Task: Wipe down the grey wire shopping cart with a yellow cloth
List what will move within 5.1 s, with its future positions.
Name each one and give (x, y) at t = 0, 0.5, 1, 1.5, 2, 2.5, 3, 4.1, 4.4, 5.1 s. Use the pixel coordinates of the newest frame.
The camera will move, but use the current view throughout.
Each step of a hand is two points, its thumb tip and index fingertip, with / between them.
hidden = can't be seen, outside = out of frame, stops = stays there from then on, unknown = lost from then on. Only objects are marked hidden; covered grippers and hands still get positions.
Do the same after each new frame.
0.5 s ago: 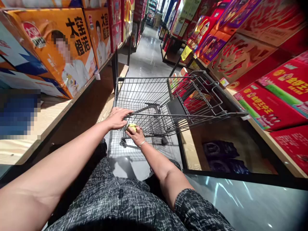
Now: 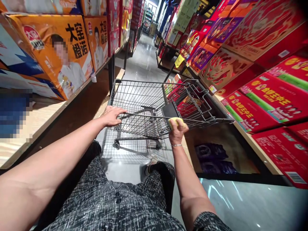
yellow cloth: (177, 123) (134, 111) (169, 116) (136, 126) (156, 120) (138, 131) (175, 124) (171, 121) (155, 125) (221, 139)
left hand: (120, 120)/(128, 113) (119, 120)/(126, 113) (131, 122)/(137, 113) (125, 112)/(131, 109) (125, 109)/(129, 103) (135, 119)/(145, 111) (143, 119)/(151, 110) (152, 121)/(161, 114) (148, 118)/(158, 114) (150, 119)/(157, 113)
right hand: (173, 128)/(169, 119) (133, 119)/(125, 111) (163, 123)/(162, 111) (135, 131)/(130, 128) (154, 126)/(147, 122) (137, 137)/(133, 135) (171, 130)/(165, 126) (167, 127)/(162, 119) (153, 132)/(148, 128) (204, 140)/(202, 134)

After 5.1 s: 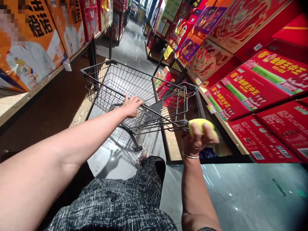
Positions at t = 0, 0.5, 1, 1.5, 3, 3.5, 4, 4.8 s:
grey wire shopping cart: (141, 99) (139, 101) (139, 101) (136, 99) hidden (137, 103) (136, 102) (134, 100)
yellow cloth: (202, 128) (160, 123) (208, 138) (164, 127) (113, 99) (133, 119) (188, 121) (171, 115)
left hand: (137, 112)/(144, 106) (140, 116)/(151, 109) (134, 109)/(139, 104) (147, 108)/(142, 114) unknown
right hand: (188, 130)/(186, 125) (158, 130)/(152, 125) (201, 144)/(201, 133) (160, 134)/(154, 122) (107, 108)/(115, 98) (140, 127)/(123, 118) (180, 129)/(188, 117) (174, 123)/(169, 110)

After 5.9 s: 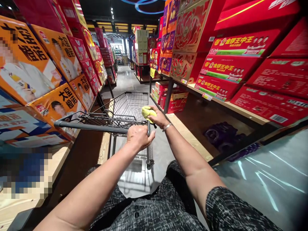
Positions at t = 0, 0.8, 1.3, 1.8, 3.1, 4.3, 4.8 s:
grey wire shopping cart: (126, 117) (124, 121) (128, 130) (133, 130) (137, 132) (135, 129) (133, 131)
yellow cloth: (148, 113) (145, 122) (139, 131) (114, 124) (116, 127) (112, 116) (118, 127)
left hand: (155, 132)/(145, 134) (145, 143)/(139, 145) (113, 155)/(119, 147) (81, 152)/(91, 145) (116, 133)/(113, 122) (98, 131)/(94, 121) (93, 123)/(94, 113)
right hand: (148, 118)/(146, 108) (147, 124)/(144, 120) (138, 134)/(136, 126) (120, 129)/(111, 119) (117, 135)/(114, 123) (109, 119)/(109, 110) (118, 130)/(116, 122)

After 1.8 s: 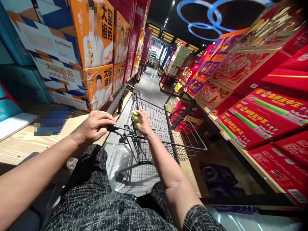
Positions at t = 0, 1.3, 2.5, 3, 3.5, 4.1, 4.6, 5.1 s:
grey wire shopping cart: (154, 132) (155, 135) (154, 131) (149, 131) (148, 132) (149, 134) (150, 128) (148, 125)
yellow cloth: (136, 117) (137, 120) (135, 108) (135, 120) (143, 123) (143, 104) (140, 127) (149, 96)
left hand: (106, 127)/(115, 125) (136, 126)/(137, 114) (124, 116)/(123, 106) (119, 106)/(124, 99) (133, 110)/(121, 97) (132, 110)/(126, 98) (131, 109)/(128, 97) (131, 109)/(130, 99)
right hand: (139, 123)/(136, 112) (136, 128)/(137, 115) (131, 110)/(135, 102) (134, 123)/(135, 115) (140, 127)/(141, 119) (144, 109)/(143, 99) (138, 130)/(136, 128) (151, 100)/(150, 93)

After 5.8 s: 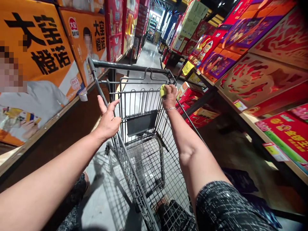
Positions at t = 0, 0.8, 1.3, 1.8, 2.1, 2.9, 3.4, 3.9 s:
yellow cloth: (164, 91) (167, 112) (145, 147) (130, 137) (127, 149) (187, 115) (164, 157) (135, 177)
left hand: (119, 118)/(120, 101) (127, 117)/(131, 111) unknown
right hand: (165, 96)/(165, 86) (163, 117)/(160, 115) (148, 152)/(143, 144) (125, 147)/(131, 128) (125, 157)/(127, 144) (186, 123)/(182, 115) (166, 164)/(161, 160) (135, 186)/(131, 172)

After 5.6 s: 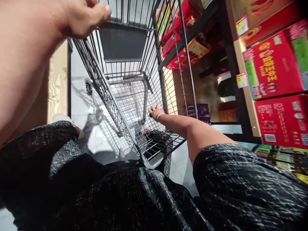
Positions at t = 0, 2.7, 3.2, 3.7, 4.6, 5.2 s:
grey wire shopping cart: hidden hidden (143, 87) (141, 76) (160, 94) (201, 140)
yellow cloth: (151, 112) (146, 152) (178, 126) (156, 136) (188, 126) (212, 114)
right hand: (153, 115)/(151, 112) (143, 153)/(139, 150) (178, 129)/(177, 127) (157, 144)/(152, 133) (182, 130)/(187, 121) (209, 112)/(212, 107)

